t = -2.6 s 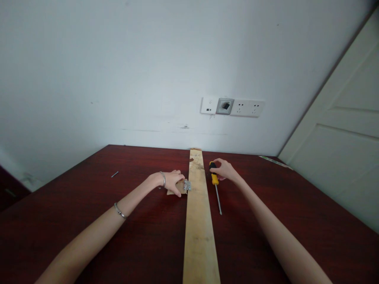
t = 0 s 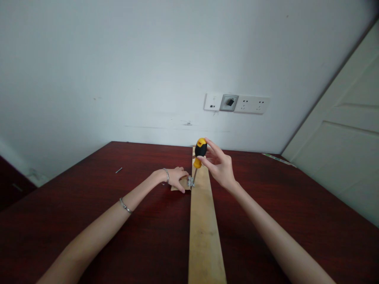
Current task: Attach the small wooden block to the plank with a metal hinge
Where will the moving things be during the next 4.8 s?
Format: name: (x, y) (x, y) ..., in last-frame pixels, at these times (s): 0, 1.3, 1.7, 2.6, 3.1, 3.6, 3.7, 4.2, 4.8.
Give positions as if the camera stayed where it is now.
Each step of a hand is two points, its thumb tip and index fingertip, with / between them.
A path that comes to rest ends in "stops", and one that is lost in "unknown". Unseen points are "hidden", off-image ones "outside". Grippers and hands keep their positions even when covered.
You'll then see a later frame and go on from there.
right hand: (201, 159)/(205, 139) (192, 145)/(200, 145) (191, 154)/(192, 149) (191, 150)/(190, 145) (193, 154)/(188, 145) (191, 153)/(189, 143) (192, 151)/(190, 145) (193, 157)/(187, 144) (194, 155)/(188, 146)

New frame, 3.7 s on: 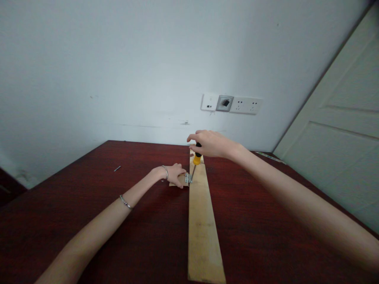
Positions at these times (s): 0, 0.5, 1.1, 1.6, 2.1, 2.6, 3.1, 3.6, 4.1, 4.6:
yellow and black screwdriver: (197, 160) (195, 161) (195, 161) (195, 161) (195, 161) (194, 161) (194, 161) (193, 161) (195, 160) (211, 153)
right hand: (191, 148)/(189, 142) (192, 154)/(186, 142) (193, 152)/(187, 143) (189, 150)/(187, 143) (191, 152)/(187, 143) (189, 151)/(186, 145) (188, 153)/(187, 144) (191, 155)/(183, 143) (191, 152)/(186, 145) (208, 140)/(204, 128)

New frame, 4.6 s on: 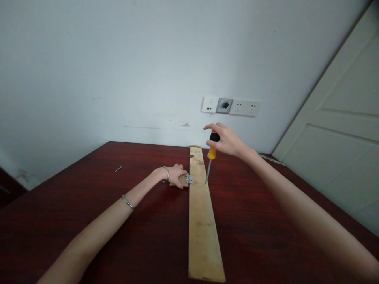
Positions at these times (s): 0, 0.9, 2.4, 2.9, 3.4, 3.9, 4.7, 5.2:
yellow and black screwdriver: (211, 155) (213, 181) stops
right hand: (209, 141)/(204, 130) (208, 171)/(207, 166) (194, 183)/(186, 174) (193, 180)/(187, 169) (193, 181)/(185, 168) (193, 182)/(184, 170) (192, 181)/(185, 168) (193, 178)/(185, 165)

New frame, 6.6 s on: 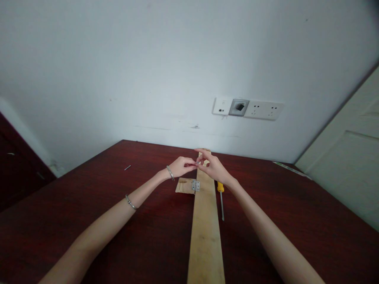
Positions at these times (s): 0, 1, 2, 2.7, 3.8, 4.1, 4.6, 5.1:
yellow and black screwdriver: (221, 190) (221, 190) (221, 190) (221, 190) (222, 192) (223, 192) (226, 172) hidden
silver screw: (196, 165) (175, 155) (122, 167) hidden (122, 166) stops
left hand: (197, 168)/(198, 169) (174, 157)/(175, 159) (122, 168)/(122, 167) (127, 170)/(124, 169) (186, 198)/(192, 178) (186, 197)/(191, 183) stops
right hand: (197, 165)/(193, 150) (225, 166)/(222, 163) (226, 172)/(223, 169) (227, 173)/(223, 170) (216, 177)/(219, 167) (216, 177)/(217, 170) (224, 154)/(231, 143) (206, 149)/(216, 131)

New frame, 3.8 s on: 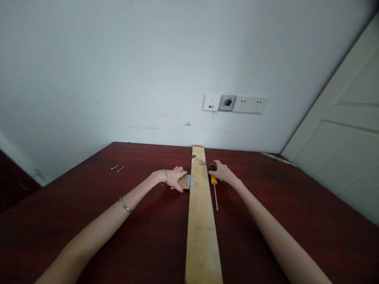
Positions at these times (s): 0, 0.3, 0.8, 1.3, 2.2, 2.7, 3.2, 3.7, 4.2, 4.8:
yellow and black screwdriver: (214, 182) (215, 183) (217, 160) (196, 150) (192, 156) (191, 157) (191, 157) (191, 158) (190, 158) (193, 156)
right hand: (210, 172)/(213, 162) (210, 172)/(211, 165) (216, 149)/(221, 138) (198, 143)/(206, 125) (192, 150)/(197, 132) (191, 150)/(196, 133) (191, 151)/(196, 134) (190, 152)/(195, 134) (190, 152)/(194, 135) (197, 151)/(195, 131)

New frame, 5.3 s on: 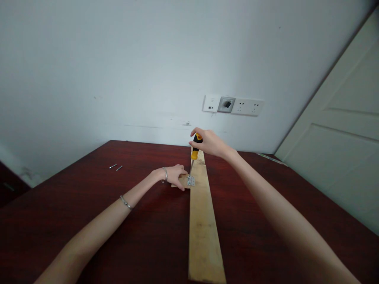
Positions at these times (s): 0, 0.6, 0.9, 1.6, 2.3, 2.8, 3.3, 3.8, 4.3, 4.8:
right hand: (191, 143)/(191, 138) (191, 148)/(187, 140) (189, 147)/(185, 141) (188, 152)/(181, 143) (188, 154)/(181, 142) (184, 149)/(184, 144) (190, 153)/(183, 140) (186, 149)/(185, 136) (189, 147)/(187, 139) (187, 148)/(185, 137)

